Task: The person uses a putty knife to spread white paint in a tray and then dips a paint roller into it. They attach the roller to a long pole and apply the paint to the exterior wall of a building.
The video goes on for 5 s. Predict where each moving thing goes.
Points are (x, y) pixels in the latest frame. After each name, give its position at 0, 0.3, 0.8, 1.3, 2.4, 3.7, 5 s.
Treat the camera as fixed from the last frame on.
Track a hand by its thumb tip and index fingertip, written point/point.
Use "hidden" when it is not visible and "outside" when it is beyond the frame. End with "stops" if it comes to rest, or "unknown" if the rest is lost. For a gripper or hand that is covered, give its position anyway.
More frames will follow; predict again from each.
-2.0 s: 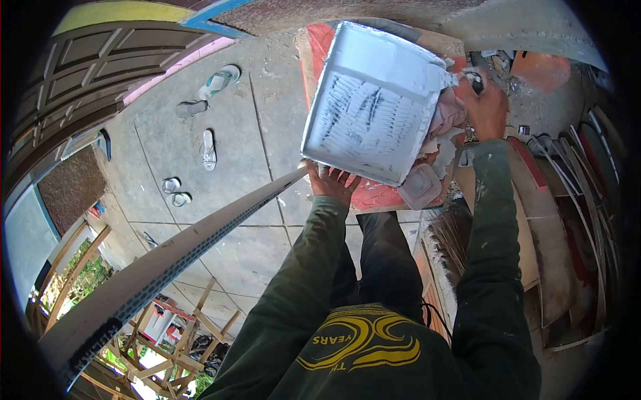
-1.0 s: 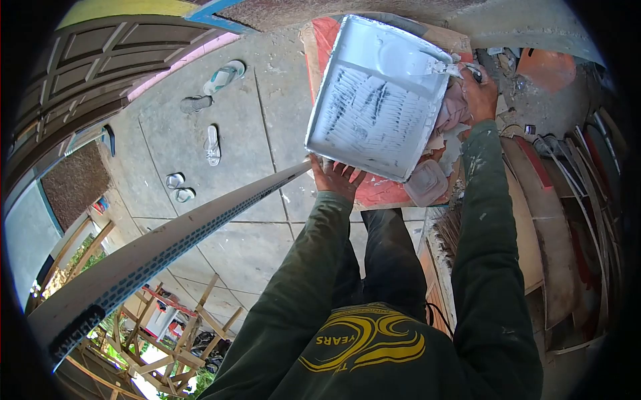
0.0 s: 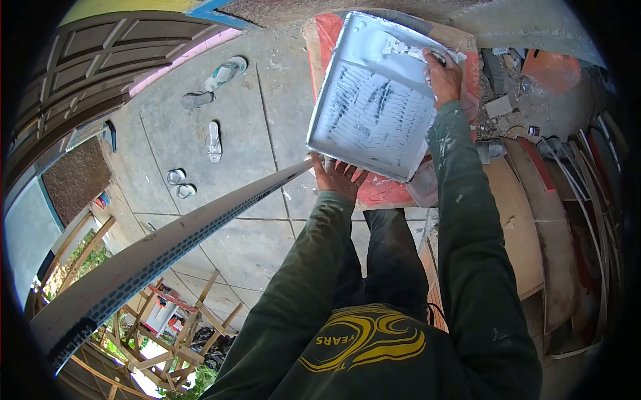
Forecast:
small paint-covered brush: (417, 53) (402, 50) (411, 55) (429, 86) (390, 149) stops
paint roller on long white pole: (182, 238) (182, 238) (182, 238) (182, 238) (200, 178) (177, 366) (305, 361)
left hand: (311, 154)/(340, 150) (311, 153)/(340, 150) (313, 151)/(341, 149) (291, 179)/(297, 170) (280, 206)/(276, 161) (231, 358)/(237, 359) (306, 363)/(307, 362)
right hand: (423, 51)/(425, 55) (412, 48)/(414, 52) (419, 55)/(421, 56) (442, 104)/(451, 89) (447, 202)/(463, 192) (348, 344)/(355, 335) (295, 379)/(295, 373)

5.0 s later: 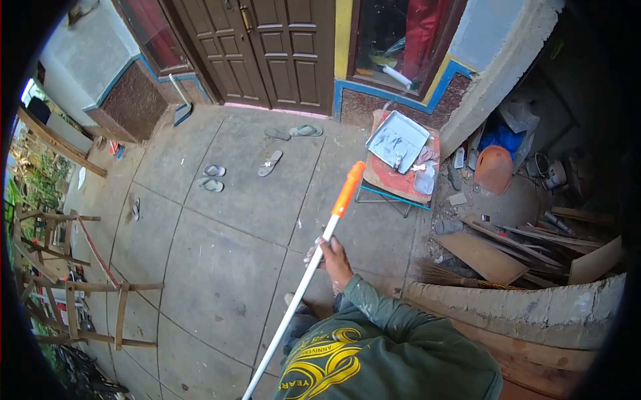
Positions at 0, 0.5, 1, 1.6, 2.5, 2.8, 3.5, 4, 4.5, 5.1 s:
paint roller on long white pole: (295, 302) (263, 318) (291, 307) (293, 313) (283, 313) (290, 297) (281, 310) (278, 309) (275, 312) (273, 314)
left hand: (246, 389)/(246, 391) (226, 377)/(221, 380) (255, 375)/(247, 377) (259, 386)/(248, 389) (231, 381)/(230, 392) (242, 359)/(239, 370) (223, 377)/(223, 391) (220, 375)/(220, 388) (210, 377)/(210, 391) (210, 377)/(208, 392)
right hand: (321, 239)/(318, 242) (322, 239)/(318, 242) (342, 227)/(339, 231) (335, 238)/(333, 242) (324, 244)/(323, 247) (339, 220)/(338, 226) (324, 243)/(323, 247) (323, 240)/(322, 245) (319, 244)/(318, 250) (319, 245)/(317, 249)

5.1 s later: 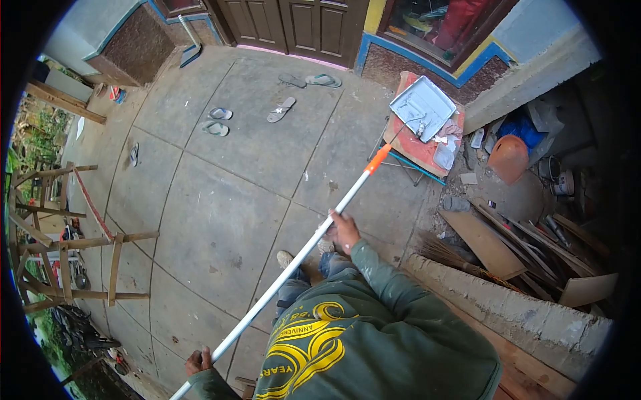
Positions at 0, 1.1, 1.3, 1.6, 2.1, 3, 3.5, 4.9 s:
paint roller on long white pole: (278, 283) (275, 287) (286, 273) (285, 276) (277, 278) (274, 260) (276, 260) (265, 24)
left hand: (207, 348)/(204, 363) (208, 348)/(207, 362) (218, 341)/(217, 354) (215, 343)/(218, 355) (203, 342)/(205, 358) (200, 327)/(200, 339) (207, 325)/(207, 335) (223, 255)/(230, 252)
right hand: (335, 208)/(332, 212) (331, 211)/(327, 217) (342, 197)/(337, 203) (337, 202)/(333, 207) (333, 204)/(330, 209) (334, 186)/(329, 193) (335, 185)/(332, 191) (237, 48)/(273, 20)

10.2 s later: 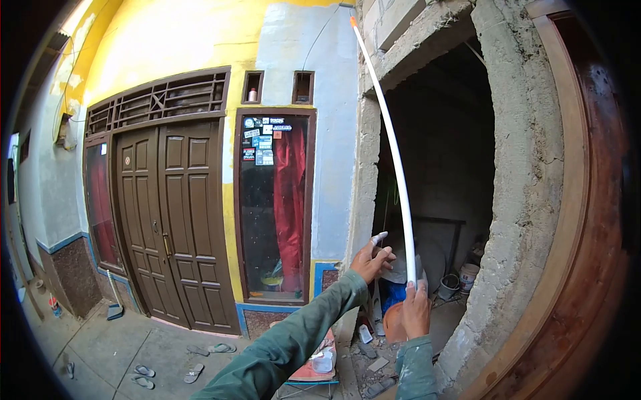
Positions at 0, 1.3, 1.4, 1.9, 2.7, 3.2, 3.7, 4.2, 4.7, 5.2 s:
paint roller on long white pole: (393, 145) (381, 257) (381, 263) (378, 286) (380, 271) (377, 295) (382, 268) (381, 243) (384, 199) (382, 161)
left hand: (388, 248)/(384, 234) (391, 304)/(389, 305) (390, 310)/(389, 312) (388, 349)/(386, 350) (390, 325)/(387, 322) (387, 362)/(382, 360) (392, 326)/(388, 322) (389, 322)/(386, 315) (372, 313)/(370, 302) (362, 307)/(362, 298)
right hand: (413, 285)/(415, 286) outside outside outside outside outside outside outside (388, 340)/(390, 343) (390, 280)/(393, 284)

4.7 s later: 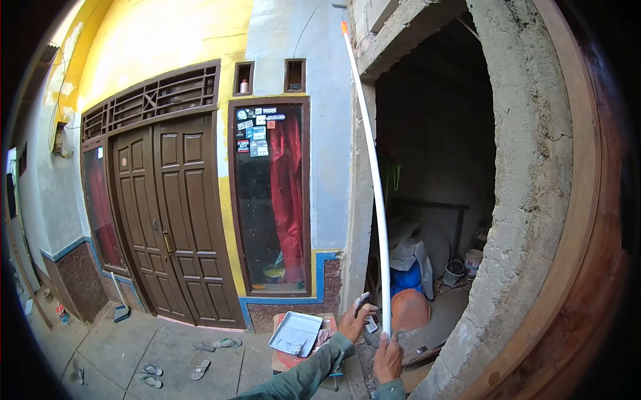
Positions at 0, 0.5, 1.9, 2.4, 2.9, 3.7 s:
paint roller on long white pole: (378, 185) (373, 144) (371, 276) hidden hidden (372, 146)
left hand: (368, 306)/(367, 295) (358, 300)/(358, 290) (386, 368)/(385, 366) unknown
right hand: (386, 335)/(389, 338) (386, 271)/(390, 275) outside unknown

